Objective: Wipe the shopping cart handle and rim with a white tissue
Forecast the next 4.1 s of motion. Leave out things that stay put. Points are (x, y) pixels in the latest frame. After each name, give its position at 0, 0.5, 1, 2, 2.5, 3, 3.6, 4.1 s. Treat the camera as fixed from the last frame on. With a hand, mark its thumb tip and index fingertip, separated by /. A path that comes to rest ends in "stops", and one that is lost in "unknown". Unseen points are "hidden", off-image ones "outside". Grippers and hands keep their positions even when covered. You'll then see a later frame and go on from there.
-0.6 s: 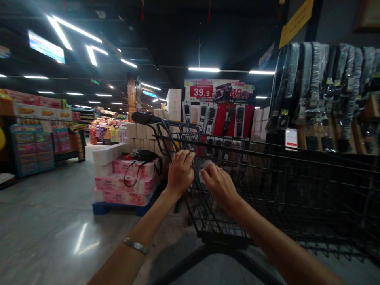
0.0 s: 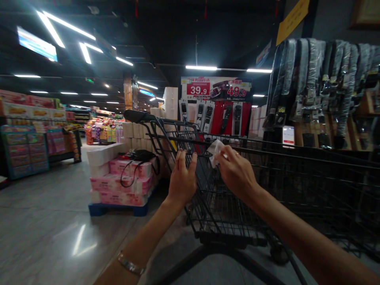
white tissue: (215, 151) (220, 179) (227, 166) (229, 157) (237, 191) (236, 162) (246, 199) (253, 172)
left hand: (191, 172)/(196, 154) (191, 172)/(195, 154) (211, 180)/(216, 163) (214, 196)/(222, 188) (216, 195)/(223, 187) (230, 192)/(227, 188) (231, 192)/(225, 196) (233, 195)/(227, 199)
right hand: (223, 160)/(217, 162) (229, 183)/(224, 186) (232, 174)/(229, 176) (238, 158)/(230, 159) (245, 198)/(237, 197) (246, 170)/(237, 166) (259, 203)/(252, 204) (262, 180)/(254, 177)

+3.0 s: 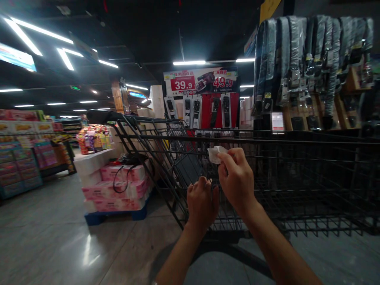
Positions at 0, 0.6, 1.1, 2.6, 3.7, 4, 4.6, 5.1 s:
white tissue: (216, 154) (231, 193) (232, 164) (251, 184) (259, 185) (282, 160) (272, 181) (277, 189)
left hand: (215, 187)/(213, 183) (216, 187)/(212, 191) (217, 189)/(213, 194) (217, 190)/(213, 197) (218, 190)/(213, 195) (217, 191)/(212, 196) (217, 195)/(214, 192) (214, 184)/(208, 167)
right hand: (226, 162)/(217, 159) (243, 195)/(237, 197) (241, 171)/(234, 169) (263, 192)/(257, 198) (278, 194)/(267, 194) (295, 174)/(287, 173) (281, 189)/(275, 193) (290, 196)/(284, 200)

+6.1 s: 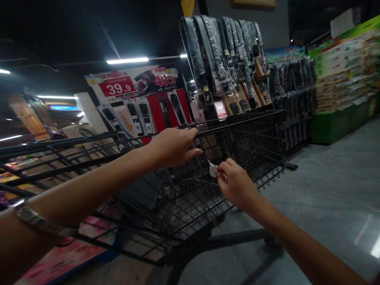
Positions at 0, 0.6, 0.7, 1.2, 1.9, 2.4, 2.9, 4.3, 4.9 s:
white tissue: (214, 169) (208, 151) (210, 157) (224, 166) (209, 142) (221, 166) (225, 136) (234, 134) (238, 159)
right hand: (223, 175)/(219, 178) (219, 157)/(213, 158) (222, 162)/(216, 162) (232, 168)/(231, 171) (218, 147)/(210, 145) (231, 173)/(221, 174) (237, 147)/(229, 145) (236, 148)/(233, 146) (245, 166)/(246, 169)

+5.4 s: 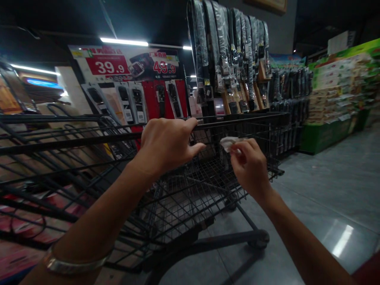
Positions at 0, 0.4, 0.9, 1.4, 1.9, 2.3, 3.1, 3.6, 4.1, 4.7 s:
white tissue: (230, 144) (235, 159) (244, 138) (243, 153) (242, 124) (243, 133) (250, 142) (239, 154) (246, 167) (242, 156)
left hand: (202, 144)/(190, 130) (203, 144)/(190, 130) (203, 144)/(190, 130) (203, 144)/(189, 131) (225, 138)/(218, 129) (227, 139)/(224, 124) (228, 140)/(225, 122) (231, 138)/(224, 124) stops
right hand: (239, 153)/(235, 152) (243, 167)/(241, 169) (254, 151)/(249, 149) (248, 161)/(246, 162) (251, 139)/(245, 135) (247, 144)/(243, 141) (259, 151)/(253, 149) (245, 160)/(243, 160) (256, 167)/(252, 168) (248, 159)/(245, 164)

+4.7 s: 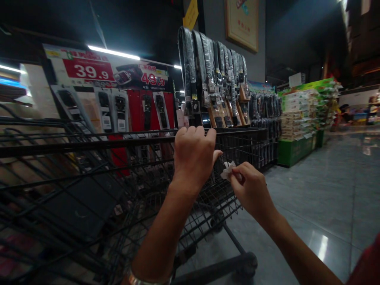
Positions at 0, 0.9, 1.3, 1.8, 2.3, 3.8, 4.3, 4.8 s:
white tissue: (228, 170) (237, 161) (238, 168) (237, 146) (239, 153) (258, 170) (242, 154) (244, 177)
black wire shopping cart: (166, 188) (166, 191) (165, 190) (166, 190) (168, 189) (173, 187) (172, 186) (176, 185)
right hand: (234, 174)/(231, 179) (242, 165)/(237, 165) (241, 171)/(238, 177) (240, 147)/(238, 150) (240, 157)/(237, 157) (263, 174)/(257, 174) (246, 158)/(245, 160) (249, 178)/(247, 181)

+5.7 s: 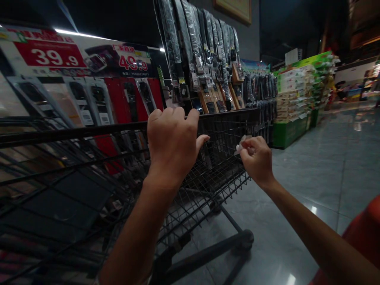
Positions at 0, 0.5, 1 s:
white tissue: (240, 146) (244, 171) (248, 194)
black wire shopping cart: (156, 179) (156, 178) (148, 181)
left hand: (206, 135)/(197, 119) (204, 135)/(193, 119) (203, 137)/(197, 111)
right hand: (245, 146)/(244, 148) (247, 178)/(245, 180) (252, 194)/(247, 185)

